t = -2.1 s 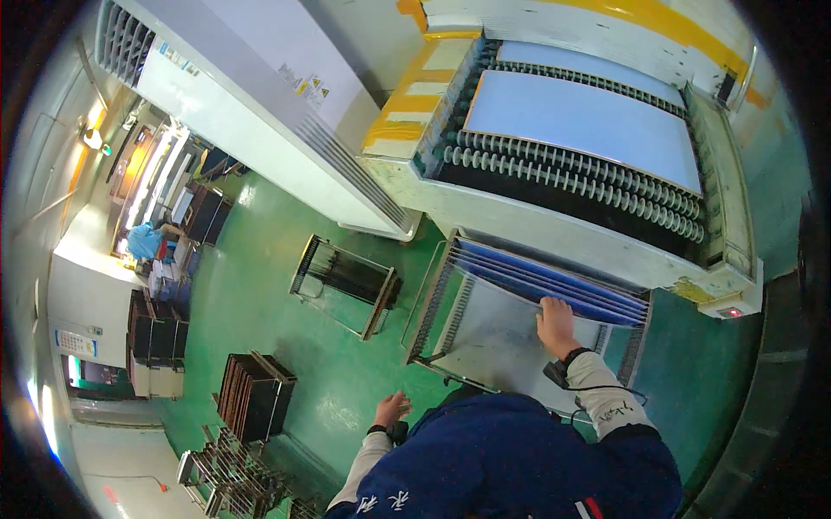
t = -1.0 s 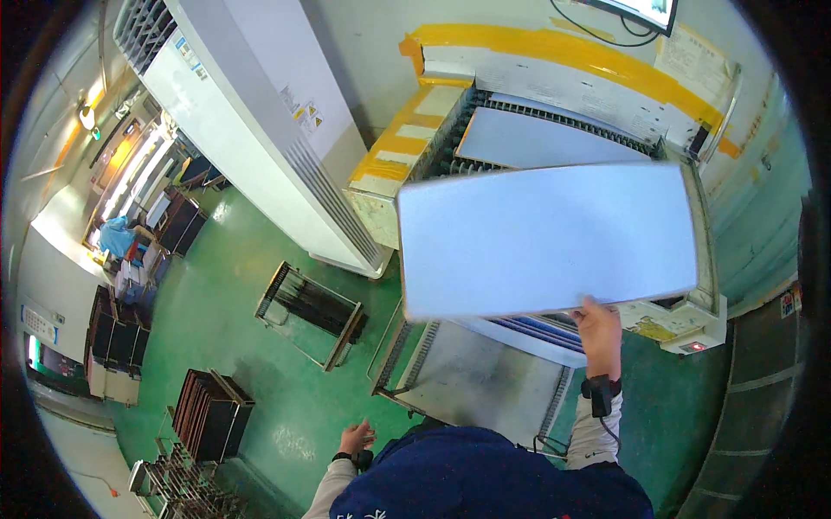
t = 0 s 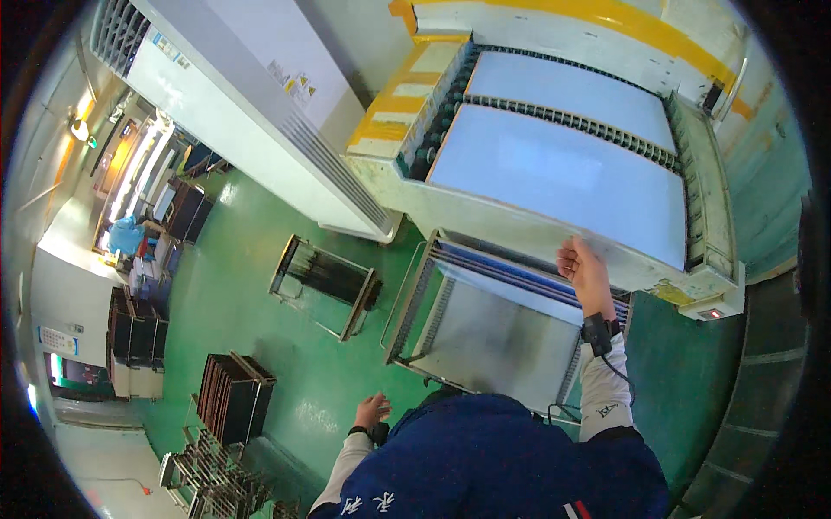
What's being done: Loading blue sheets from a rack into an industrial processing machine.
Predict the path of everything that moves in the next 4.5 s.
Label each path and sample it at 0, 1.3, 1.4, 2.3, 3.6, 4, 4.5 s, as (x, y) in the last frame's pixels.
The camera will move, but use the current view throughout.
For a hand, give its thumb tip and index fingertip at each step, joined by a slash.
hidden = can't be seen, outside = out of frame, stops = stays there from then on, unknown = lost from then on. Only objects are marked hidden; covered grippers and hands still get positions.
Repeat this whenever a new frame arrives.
light blue sheet: (519, 292) (589, 179) (586, 189) (566, 214) (575, 180) (550, 165) (550, 165)
right hand: (579, 241)/(567, 250) (615, 260)/(610, 259) (614, 261)/(611, 255) (574, 279)/(567, 280) (585, 236)/(574, 240) (541, 271)/(542, 270) (526, 299)/(531, 290)

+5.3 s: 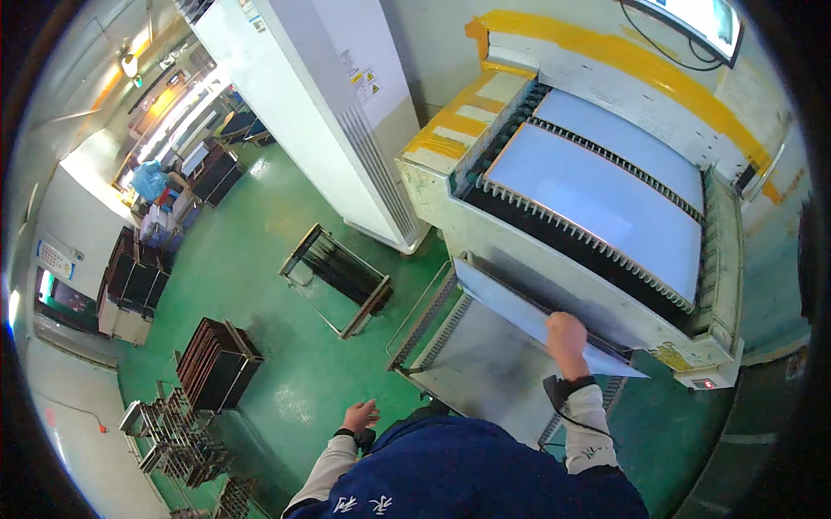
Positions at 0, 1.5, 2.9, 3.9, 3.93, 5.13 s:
light blue sheet: (540, 322) (606, 254) (662, 181) stops
light blue sheet: hidden (539, 321) (539, 321) (565, 318) (567, 309) (595, 265)
right hand: (551, 324)/(554, 326) (594, 317)/(588, 318) (546, 330)/(552, 324) (578, 326)/(578, 326) (586, 325)/(585, 324) (588, 321)/(582, 322)

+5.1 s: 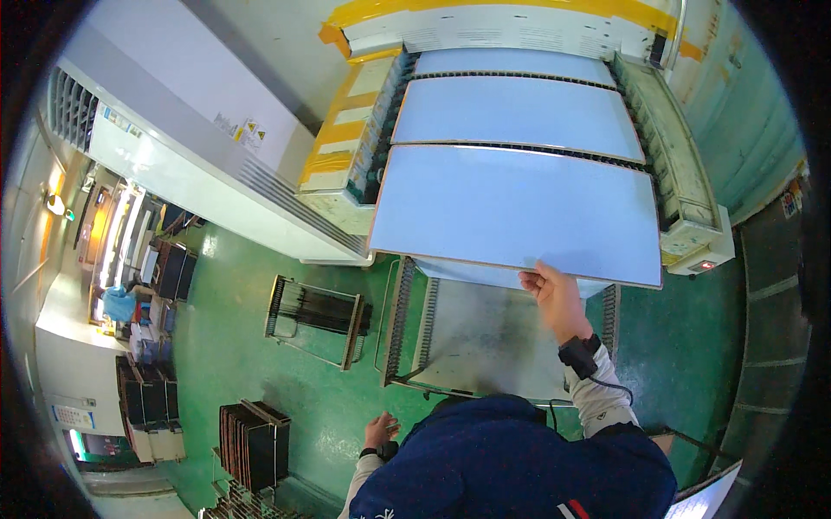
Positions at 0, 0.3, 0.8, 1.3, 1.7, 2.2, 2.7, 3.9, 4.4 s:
light blue sheet: (517, 210) (517, 200) (516, 188) (513, 176) (502, 159) stops
light blue sheet: (500, 276) (500, 276) (500, 276) (500, 276) (500, 276) (504, 277) (502, 267) (509, 221) (508, 205)
right hand: (544, 264)/(538, 266) (547, 251)/(540, 256) (545, 237)/(539, 241) (546, 222)/(536, 230) (514, 254)/(517, 247) (515, 275)/(517, 274) (523, 255)/(526, 254) (545, 274)/(540, 275) (541, 254)/(533, 262)

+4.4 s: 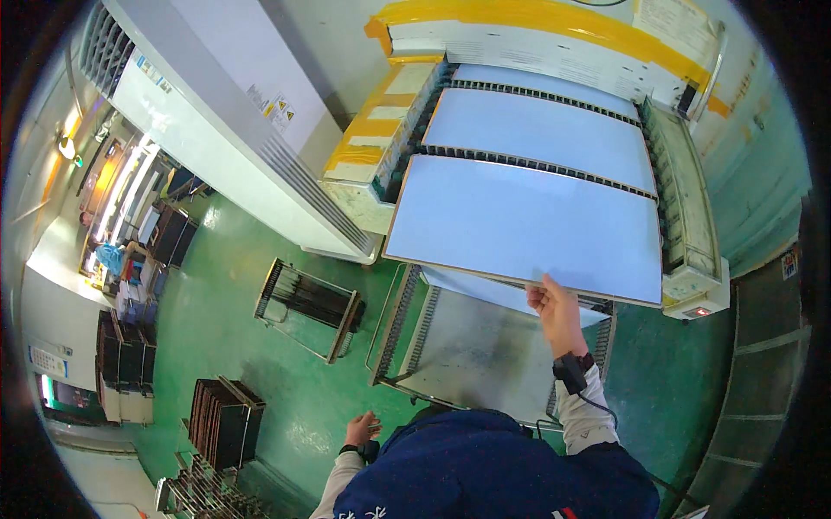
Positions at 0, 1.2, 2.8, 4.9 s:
light blue sheet: (526, 226) (547, 121) stops
light blue sheet: (504, 295) (504, 295) (515, 279) (536, 209)
left hand: (370, 412)/(374, 416) (369, 420)/(373, 423) (299, 469)/(278, 464) unknown
right hand: (550, 278)/(541, 285) (527, 265)/(521, 264) (550, 338)/(550, 332) (564, 251)/(558, 254)

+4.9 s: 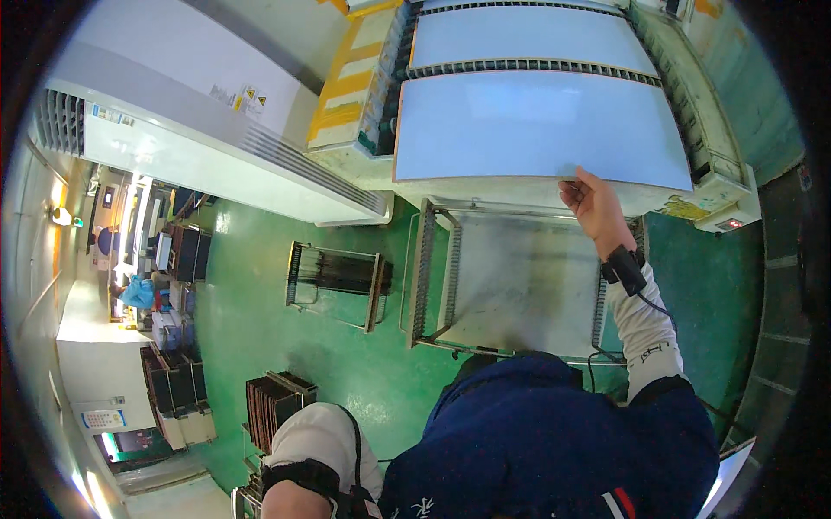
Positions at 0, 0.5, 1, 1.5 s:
right hand: (581, 170)/(575, 174) (573, 215)/(568, 230) (603, 345)/(606, 364) (554, 353)/(558, 365)

